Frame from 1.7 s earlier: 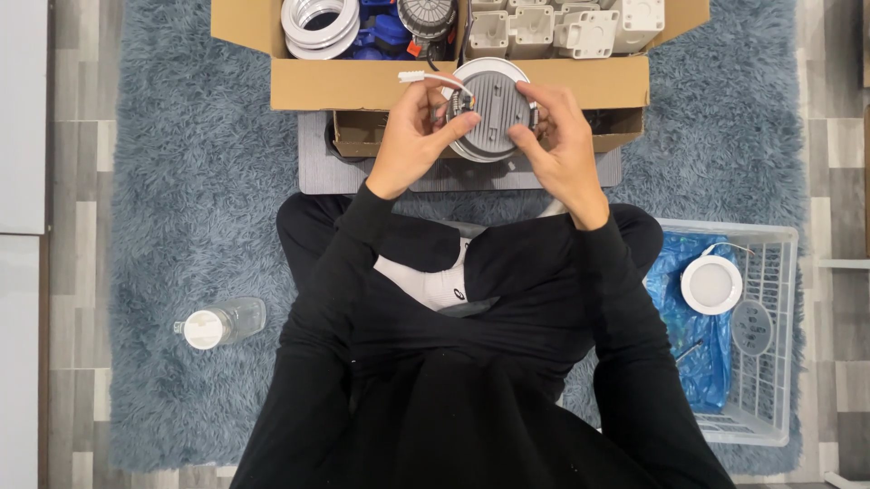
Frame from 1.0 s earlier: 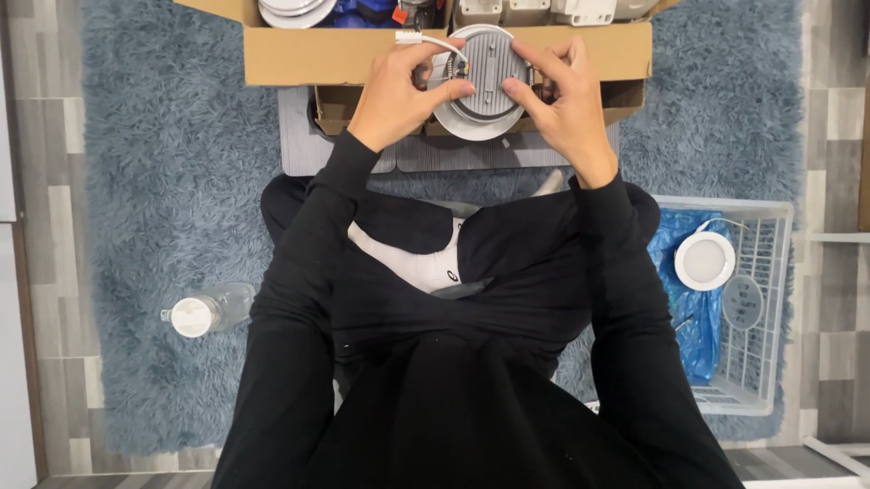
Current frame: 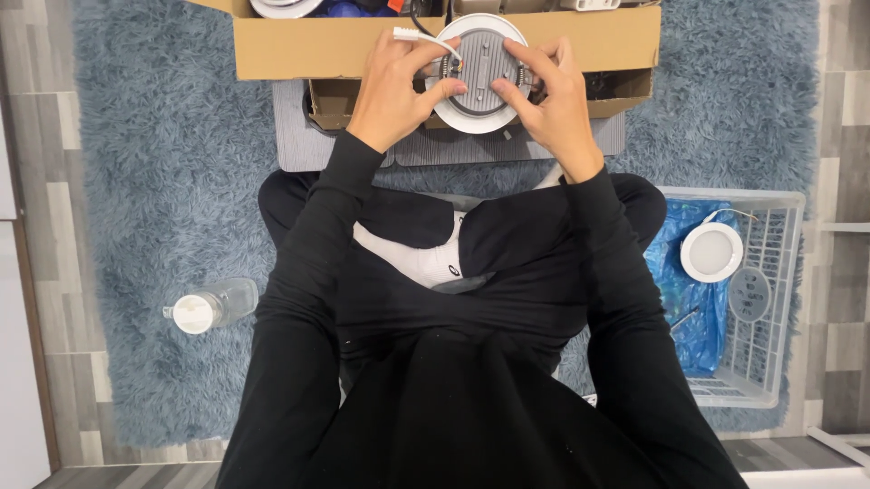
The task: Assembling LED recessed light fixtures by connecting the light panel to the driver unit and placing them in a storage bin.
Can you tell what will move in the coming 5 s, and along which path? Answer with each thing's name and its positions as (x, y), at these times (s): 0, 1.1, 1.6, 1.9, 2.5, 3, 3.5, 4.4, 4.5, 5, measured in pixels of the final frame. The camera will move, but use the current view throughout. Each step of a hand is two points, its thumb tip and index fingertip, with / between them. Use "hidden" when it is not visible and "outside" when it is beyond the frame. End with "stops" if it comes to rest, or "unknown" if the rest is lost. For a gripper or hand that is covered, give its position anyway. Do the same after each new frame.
gray ribbed LED housing with white wire: (480, 72) (495, 86) (489, 213) (479, 257) (483, 302) (476, 307) (468, 305) (641, 278) (657, 276) (735, 264)
white downlight trim with diffuser: (478, 75) (494, 88) (523, 229) (505, 273) (500, 338) (493, 344) (482, 344) (461, 310) (470, 316) (781, 289)
left hand: (466, 92)/(457, 52) (473, 118)/(511, 54) (495, 260)/(526, 173) (490, 311)/(505, 221) (494, 337)/(494, 252) (495, 341)/(486, 263) (481, 332)/(474, 261) (441, 284)/(463, 241) (448, 289)/(470, 245) (456, 277)/(471, 254)
right hand: (497, 87)/(505, 48) (495, 99)/(519, 67) (479, 273)/(551, 158) (476, 319)/(535, 190) (476, 373)/(526, 241) (492, 342)/(511, 233) (490, 334)/(494, 232) (495, 269)/(484, 245) (501, 274)/(494, 246) (773, 282)/(787, 258)

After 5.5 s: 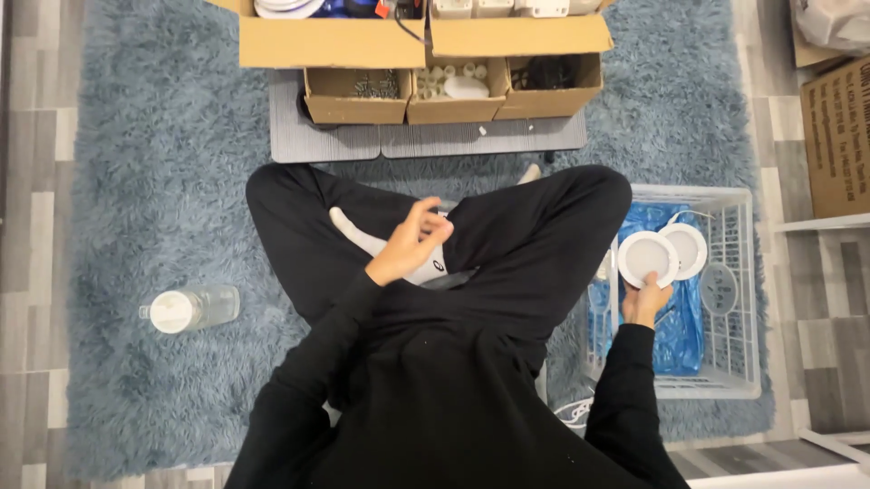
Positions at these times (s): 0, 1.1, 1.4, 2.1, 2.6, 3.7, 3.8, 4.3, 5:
white downlight trim with diffuser: (647, 259) (612, 184) stops
white trim ring: (288, 3) (288, 3) outside outside outside (426, 45) stops
frosted diffuser disc: (465, 88) (465, 88) (465, 88) (453, 85) (445, 83) (437, 42) (431, 49) stops
left hand: (447, 230)/(438, 201) (357, 39)/(360, 32) outside outside (353, 19)/outside (426, 107)/(403, 61) (424, 108)/(402, 63) (424, 108)/(402, 64) (415, 102)/(411, 64)
right hand: (655, 266)/(679, 272) (626, 168)/(636, 166) (504, 85)/(502, 72) (424, 73)/(453, 100) (461, 75)/(460, 71) (459, 38)/(462, 19) (452, 43)/(453, 27) (443, 54)/(445, 36) (437, 70)/(436, 56)

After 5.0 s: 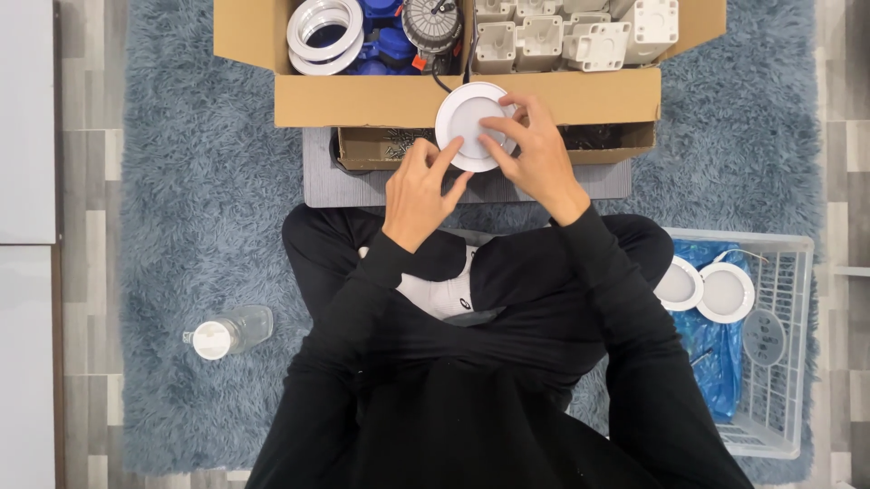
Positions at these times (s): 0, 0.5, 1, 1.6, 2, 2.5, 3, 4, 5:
finned LED housing with orange clips: (432, 18) (432, 18) (432, 18) (427, 15) (433, 58) (479, 162) (487, 148) (467, 114) (478, 126)
left hand: (460, 170)/(458, 135) (471, 169)/(464, 140) (475, 172)/(465, 119) (439, 40)/outside (466, 77)/(416, 6) (511, 187)/(472, 105) (473, 141)/(475, 101) (462, 123)/(461, 91) (479, 143)/(498, 88)
right hand: (486, 139)/(485, 125) (486, 141)/(490, 123) (500, 146)/(507, 123) (515, 156)/(521, 130) (515, 160)/(520, 132) (514, 154)/(519, 121) (522, 129)/(518, 105) (494, 114)/(498, 94) (495, 116)/(507, 88)

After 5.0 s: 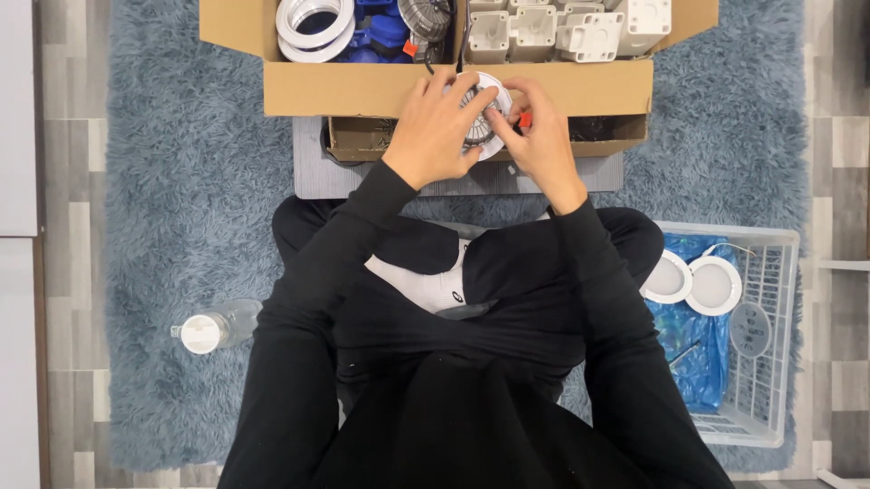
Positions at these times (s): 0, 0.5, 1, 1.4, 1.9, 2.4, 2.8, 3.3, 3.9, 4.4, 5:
white trim ring: (478, 117) (481, 124) (488, 261) (461, 311) (447, 354) (464, 369) (465, 377) (581, 334) (712, 305) (705, 304) (703, 304)
frosted diffuser disc: hidden hidden hidden hidden hidden hidden (466, 382) (586, 338) (712, 306) (705, 304) (703, 304)
finned LED housing with orange clips: (476, 118) (477, 129) (469, 272) (439, 323) (420, 371) (445, 389) (445, 391) (570, 331) (713, 312) (702, 311) (698, 313)
left hand: (474, 142)/(493, 87) (469, 150)/(492, 102) (477, 286)/(482, 221) (465, 322)/(465, 258) (474, 348)/(467, 281) (485, 350)/(477, 288) (474, 347)/(470, 281) (503, 365)/(511, 311) (506, 465)/(533, 440) (501, 456)/(522, 430) (500, 441)/(517, 414)
right hand: (490, 115)/(502, 87) (492, 124)/(512, 85) (456, 304)/(495, 206) (454, 344)/(471, 244) (463, 373)/(468, 276) (483, 360)/(481, 281) (505, 350)/(483, 263) (581, 308)/(575, 291) (721, 313)/(725, 307) (713, 310)/(709, 308) (708, 305)/(719, 296)

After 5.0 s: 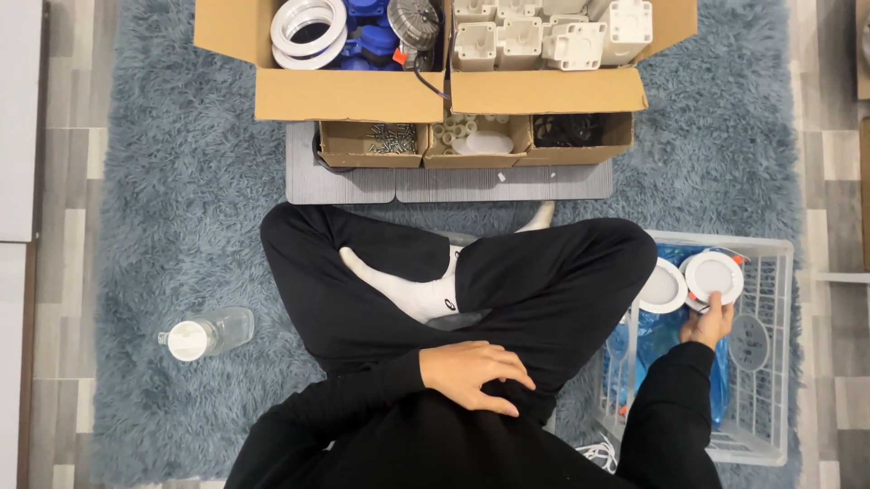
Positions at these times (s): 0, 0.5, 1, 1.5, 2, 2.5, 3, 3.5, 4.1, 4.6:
white downlight trim with diffuser: (661, 287) (680, 282) (665, 270) (656, 258) stops
white trim ring: (309, 26) (309, 26) (309, 26) (325, 50) (297, 24) (414, 54) (453, 109) (458, 114) (467, 114) (470, 113)
frosted diffuser disc: (484, 144) (484, 144) (484, 144) (484, 144) (484, 144) (501, 133) (518, 122) (537, 110) (466, 108) (470, 113)
left hand: (509, 410)/(526, 386) (499, 465)/(523, 455) (503, 408)/(518, 391) (338, 44)/(321, 39) (318, 32)/(309, 11) (379, 66)/(393, 46) (418, 131)/(430, 111) (440, 155)/(420, 101) (459, 167)/(441, 115) (461, 167)/(446, 123)
right hand: (719, 291)/(730, 282) (672, 285)/(674, 285) (657, 280)/(652, 281) (657, 248)/(666, 261) (477, 163)/(478, 138) (458, 154)/(466, 153) (495, 141)/(502, 142) (559, 117)/(568, 96) (488, 111)/(490, 92) (479, 121)/(485, 99)

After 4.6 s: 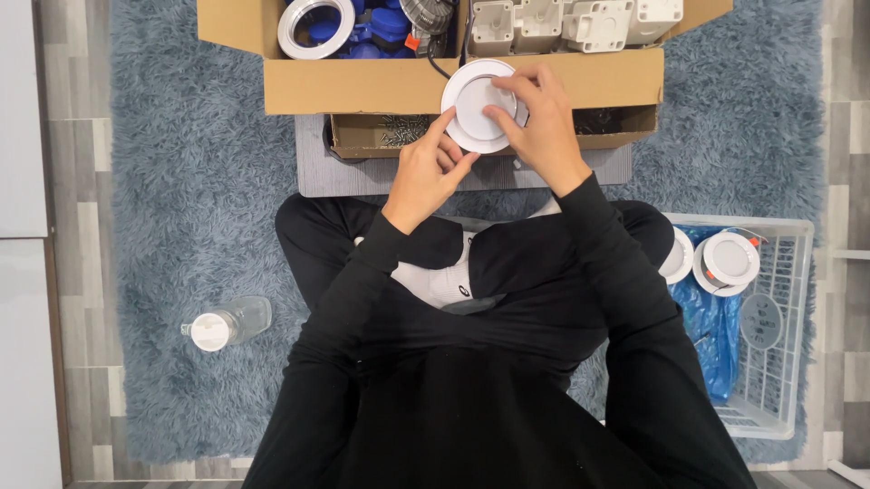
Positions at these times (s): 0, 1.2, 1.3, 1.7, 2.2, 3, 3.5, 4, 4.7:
left hand: (473, 159)/(456, 111) (489, 145)/(481, 96) (488, 141)/(480, 100) (491, 139)/(481, 95) (490, 142)/(480, 94) (484, 144)/(475, 107) (482, 145)/(480, 88) (482, 141)/(481, 88) (483, 139)/(472, 82)
right hand: (492, 109)/(498, 85) (480, 130)/(493, 91) (482, 130)/(495, 91) (498, 119)/(531, 56) (497, 122)/(521, 66) (517, 126)/(545, 85) (514, 137)/(532, 103) (502, 148)/(516, 114) (491, 147)/(507, 115)

